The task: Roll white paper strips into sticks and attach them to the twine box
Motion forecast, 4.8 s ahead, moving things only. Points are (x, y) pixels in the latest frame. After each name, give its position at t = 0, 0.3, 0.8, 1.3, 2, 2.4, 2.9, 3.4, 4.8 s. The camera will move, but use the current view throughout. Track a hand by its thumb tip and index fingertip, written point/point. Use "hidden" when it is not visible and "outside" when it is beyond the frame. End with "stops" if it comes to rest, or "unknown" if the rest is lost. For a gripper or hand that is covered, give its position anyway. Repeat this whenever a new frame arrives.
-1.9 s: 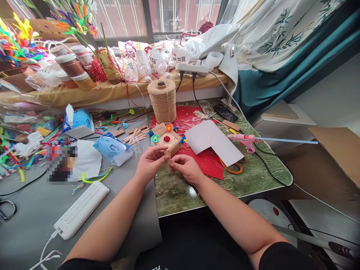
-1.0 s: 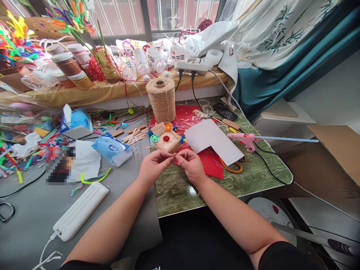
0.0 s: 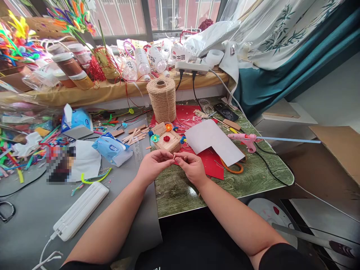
wooden craft stick: (173, 157) (172, 157) (172, 160) (170, 161) (175, 166) (187, 188) (189, 178) (188, 178) (180, 161)
white paper sheet: (213, 140) (213, 140) (213, 140) (213, 140) (213, 140) (213, 140) (213, 140) (205, 135) (201, 120)
orange-handled scissors: (231, 166) (231, 166) (231, 166) (231, 166) (231, 166) (231, 166) (231, 166) hidden (222, 154)
left hand: (175, 162)/(173, 157) (176, 162)/(174, 160) (175, 165)/(176, 162) (168, 156)/(168, 153) (178, 173)/(177, 169) (187, 193)/(177, 198) (184, 183)/(175, 189) (184, 182)/(175, 187) (178, 166)/(172, 176)
right hand: (176, 160)/(175, 154) (175, 160)/(175, 156) (176, 160)/(176, 156) (188, 161)/(182, 160) (180, 172)/(181, 175) (191, 191)/(192, 192) (198, 169)/(196, 164) (218, 151)/(216, 139) (232, 162)/(229, 151)

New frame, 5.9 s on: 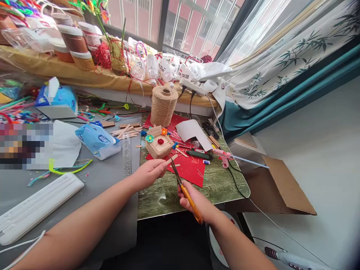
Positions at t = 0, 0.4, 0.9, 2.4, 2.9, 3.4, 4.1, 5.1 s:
wooden craft stick: (171, 159) (173, 163) (172, 164) stops
right hand: (179, 203)/(180, 194) (175, 200)/(178, 195) (175, 195)/(177, 194) (174, 198)/(177, 193) (173, 198)/(176, 192) (173, 196)/(176, 193) (174, 190)/(179, 195) (178, 194)/(179, 196)

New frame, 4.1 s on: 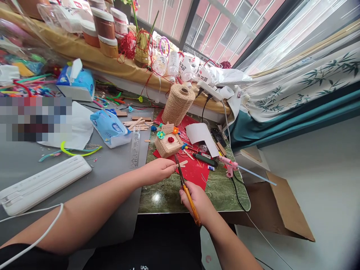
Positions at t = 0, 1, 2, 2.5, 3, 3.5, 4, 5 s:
orange-handled scissors: (186, 190) (187, 191) (187, 191) (186, 190) (186, 189) (186, 190) (191, 188) (201, 178)

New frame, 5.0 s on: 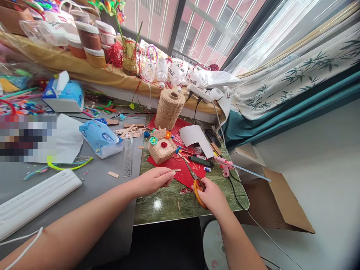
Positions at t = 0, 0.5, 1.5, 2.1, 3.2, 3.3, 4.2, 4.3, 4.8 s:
wooden craft stick: (177, 171) (177, 171) (177, 176) (175, 176) (175, 175) (173, 171) (161, 157) (159, 158) (172, 190)
white paper sheet: (195, 137) (195, 137) (195, 137) (195, 137) (195, 137) (195, 137) (198, 168) (188, 180) (169, 198)
orange-handled scissors: (196, 181) (204, 180) (215, 183) stops
left hand: (175, 173)/(166, 184) (177, 176)/(170, 188) (178, 177)/(177, 181) (176, 179)/(174, 182) (179, 182)/(176, 182) (175, 175)/(172, 178) (162, 160)/(161, 160) (162, 161)/(161, 160) (170, 191)/(167, 192)
right hand: (195, 186)/(198, 188) (205, 180)/(202, 174) (181, 174)/(180, 175) (179, 177)/(178, 175) (178, 176)/(178, 175) (178, 169)/(178, 164) (210, 179)/(210, 176) (198, 200)/(199, 198) (175, 216)/(176, 215)

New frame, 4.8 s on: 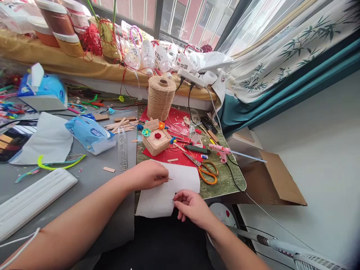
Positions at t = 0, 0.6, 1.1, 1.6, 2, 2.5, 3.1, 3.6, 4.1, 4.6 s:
wooden craft stick: (169, 179) (169, 183) (165, 176) (166, 175) (167, 169) (169, 166) (173, 165) (178, 165) (183, 169) (173, 165)
short wooden stick piece: (173, 160) (173, 160) (187, 154) hidden hidden hidden hidden hidden hidden hidden
orange-handled scissors: (204, 169) (204, 169) (203, 164) (202, 161) (209, 170) stops
left hand: (167, 180)/(164, 181) (164, 182)/(160, 185) (162, 176)/(158, 178) (162, 174)/(158, 177) (164, 170)/(162, 172) (172, 169)/(165, 174) (173, 167)/(173, 170) (173, 174)/(175, 170) (167, 183)/(173, 177) (171, 169)/(170, 168)
right hand: (173, 203)/(174, 202) (176, 160)/(175, 160) (188, 156)/(188, 152) (200, 165)/(199, 161) (188, 163)/(190, 158) (171, 166)/(169, 163) (177, 163)/(175, 161) (180, 166)/(179, 164) (183, 169)/(182, 168) (177, 165)/(177, 166)

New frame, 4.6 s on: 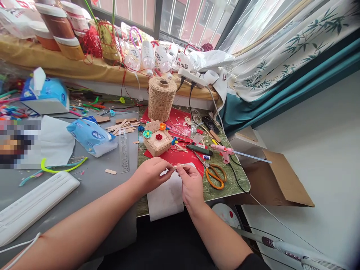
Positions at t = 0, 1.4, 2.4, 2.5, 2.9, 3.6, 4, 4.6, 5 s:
wooden craft stick: (175, 167) hidden (177, 170) (174, 169) (175, 167) (170, 176) (170, 179) (172, 166) (169, 156)
left hand: (173, 172)/(172, 170) (171, 193)/(178, 187) (177, 171)/(177, 171) (176, 166)/(175, 169) (176, 168)/(176, 169) (169, 172)/(172, 172) (168, 174)/(170, 174) (174, 172)/(180, 169) (171, 162)/(176, 167)
right hand: (179, 167)/(179, 168) (185, 170)/(181, 170) (179, 173)/(177, 171) (175, 172)/(173, 169) (176, 170)/(178, 169) (171, 182)/(172, 178) (173, 185)/(169, 187) (173, 174)/(172, 178) (173, 169)/(171, 172)

